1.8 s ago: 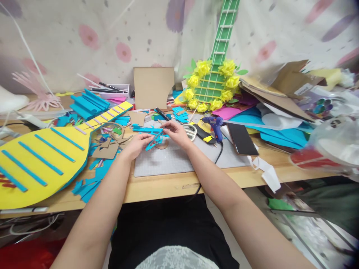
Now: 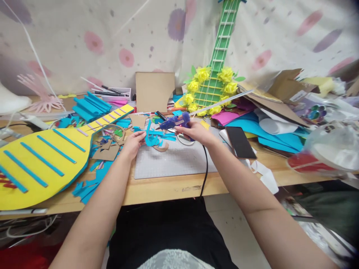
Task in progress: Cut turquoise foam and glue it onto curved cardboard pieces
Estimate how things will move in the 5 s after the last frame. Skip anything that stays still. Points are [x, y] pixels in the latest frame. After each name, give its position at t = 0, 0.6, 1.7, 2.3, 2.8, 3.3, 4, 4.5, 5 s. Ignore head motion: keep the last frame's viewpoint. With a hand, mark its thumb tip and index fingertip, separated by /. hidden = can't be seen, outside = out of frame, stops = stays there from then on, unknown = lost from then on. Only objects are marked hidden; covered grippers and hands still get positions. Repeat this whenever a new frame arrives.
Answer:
blue hot glue gun: [177, 122] [171, 123] [170, 123] [170, 123] [170, 123] [169, 124] [168, 126] [184, 119] [214, 128]
right hand: [175, 127]/[178, 132] [167, 127]/[173, 135] [166, 129]/[167, 124] [167, 129]/[169, 125] [166, 130]/[167, 124] [165, 131]/[167, 126] [165, 133]/[165, 128] [180, 124]/[180, 128] [209, 129]/[212, 130]

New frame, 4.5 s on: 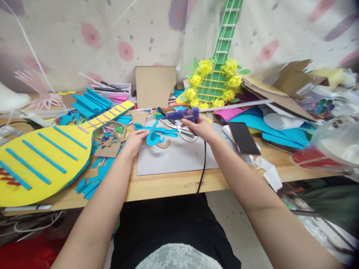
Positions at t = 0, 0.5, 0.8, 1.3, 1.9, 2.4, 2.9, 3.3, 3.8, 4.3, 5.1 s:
curved piece covered in turquoise foam: [152, 138] [153, 137] [152, 137] [155, 140] [155, 140] [154, 140] [153, 140] [153, 140] [152, 139] [153, 138] [135, 129]
blue hot glue gun: [186, 114] [217, 123] stops
left hand: [152, 131]/[151, 131] [151, 129]/[148, 129] [151, 129]/[148, 129] [152, 130]/[151, 129] [153, 130]/[152, 130] [153, 130]/[152, 129] [153, 130]/[152, 129] [152, 129]/[150, 128] [152, 129]/[150, 128] [154, 130]/[153, 130] [127, 126]/[130, 124]
right hand: [182, 119]/[182, 124] [211, 125]/[215, 126] [215, 133]/[224, 129] [153, 121]/[159, 129] [152, 126]/[156, 130] [150, 130]/[154, 134] [149, 133]/[153, 136] [148, 136]/[153, 137] [149, 128]/[156, 132] [154, 122]/[160, 126] [176, 123]/[177, 126]

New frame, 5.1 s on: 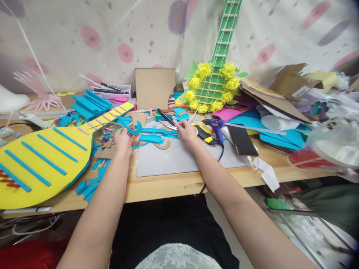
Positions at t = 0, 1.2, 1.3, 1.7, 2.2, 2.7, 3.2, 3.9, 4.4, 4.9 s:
curved piece covered in turquoise foam: [135, 131] [132, 126] [133, 126] [141, 141] [151, 146] [150, 146] [151, 147] [133, 142] [151, 138] [149, 133]
curved brown cardboard piece: [163, 146] [169, 129] [168, 131] [167, 138] [168, 137] [167, 137] [167, 138] [168, 138] [169, 137] [165, 145]
left hand: [127, 128]/[130, 126] [136, 126]/[135, 127] [137, 126]/[136, 128] [140, 125]/[142, 133] [156, 130]/[153, 139] [156, 130]/[153, 138] [156, 130]/[154, 138] [128, 123]/[132, 130] [151, 131]/[151, 134] [151, 132]/[145, 130]
right hand: [176, 124]/[176, 128] [178, 128]/[176, 126] [179, 127]/[176, 125] [167, 126]/[168, 125] [170, 121]/[170, 124] [166, 123]/[167, 131] [167, 124]/[168, 130] [175, 123]/[176, 124] [172, 124]/[173, 125] [172, 122]/[174, 128]

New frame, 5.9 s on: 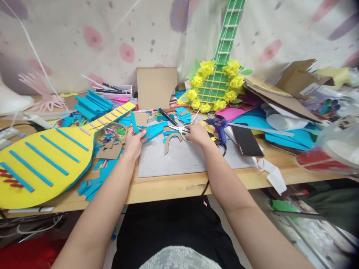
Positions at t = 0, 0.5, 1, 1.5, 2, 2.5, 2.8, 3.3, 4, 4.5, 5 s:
curved piece covered in turquoise foam: [137, 130] [139, 126] [148, 129] [148, 131] [147, 131] [146, 132] [146, 133] [154, 130] stops
white-handled scissors: [183, 131] [185, 119] [165, 132] [167, 134] [167, 134] [173, 132] [179, 128] [169, 134] stops
left hand: [147, 130]/[141, 131] [141, 124]/[140, 124] [150, 130]/[148, 128] [153, 130]/[150, 129] [153, 131]/[151, 130] [155, 132]/[150, 130] [154, 132]/[149, 130] [154, 133]/[152, 131] stops
right hand: [186, 134]/[185, 130] [180, 121]/[184, 119] [158, 133]/[163, 137] [162, 134]/[165, 142] [161, 135]/[167, 142] [166, 132]/[173, 136] [173, 129]/[178, 130] [164, 140]/[169, 135] stops

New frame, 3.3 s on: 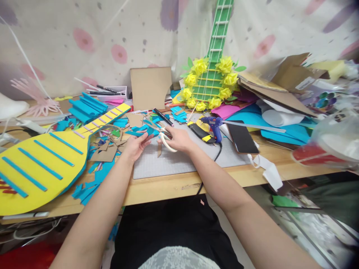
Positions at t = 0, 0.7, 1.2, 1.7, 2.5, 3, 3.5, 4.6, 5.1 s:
curved piece covered in turquoise foam: [146, 132] [144, 132] [144, 131] [145, 131] [126, 131] [118, 129] [120, 148] [136, 146] [136, 146]
white-handled scissors: [162, 134] [160, 134] [160, 134] [160, 134] [179, 126] [179, 124] [177, 125] [181, 126] [175, 127]
curved brown cardboard piece: [160, 146] [160, 146] [160, 146] [160, 146] [160, 146] [160, 146] [160, 146] [176, 134] [165, 121]
left hand: [149, 134]/[146, 132] [148, 134]/[146, 133] [148, 135]/[146, 133] [148, 135]/[146, 134] [141, 134]/[136, 131] [122, 126]/[121, 123] [129, 142]/[129, 138] [165, 136]/[166, 135] [159, 127]/[158, 127]
right hand: [158, 141]/[164, 135] [157, 141]/[164, 136] [157, 141]/[164, 136] [157, 140]/[163, 136] [177, 130]/[183, 131] [177, 128]/[182, 130] [176, 127]/[180, 129] [179, 122]/[181, 130] [174, 131]/[178, 128]

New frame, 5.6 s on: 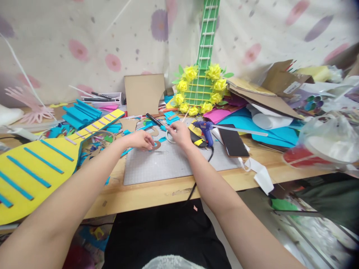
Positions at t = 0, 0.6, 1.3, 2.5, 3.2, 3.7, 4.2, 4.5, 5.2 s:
curved brown cardboard piece: [156, 144] [162, 124] [169, 118] [172, 117] [178, 113] [175, 113] [166, 118] [165, 120] [169, 119]
wide turquoise foam strip: [147, 127] [141, 123] [135, 119] [158, 141] [163, 140] stops
short turquoise foam strip: hidden hidden hidden hidden [150, 126] [143, 142] [149, 147] [153, 151] [139, 146]
right hand: [167, 127]/[167, 130] [170, 125]/[172, 126] [172, 124]/[179, 122] [173, 133]/[171, 128] [178, 131]/[176, 125] [174, 129]/[173, 126] [170, 131]/[170, 129] stops

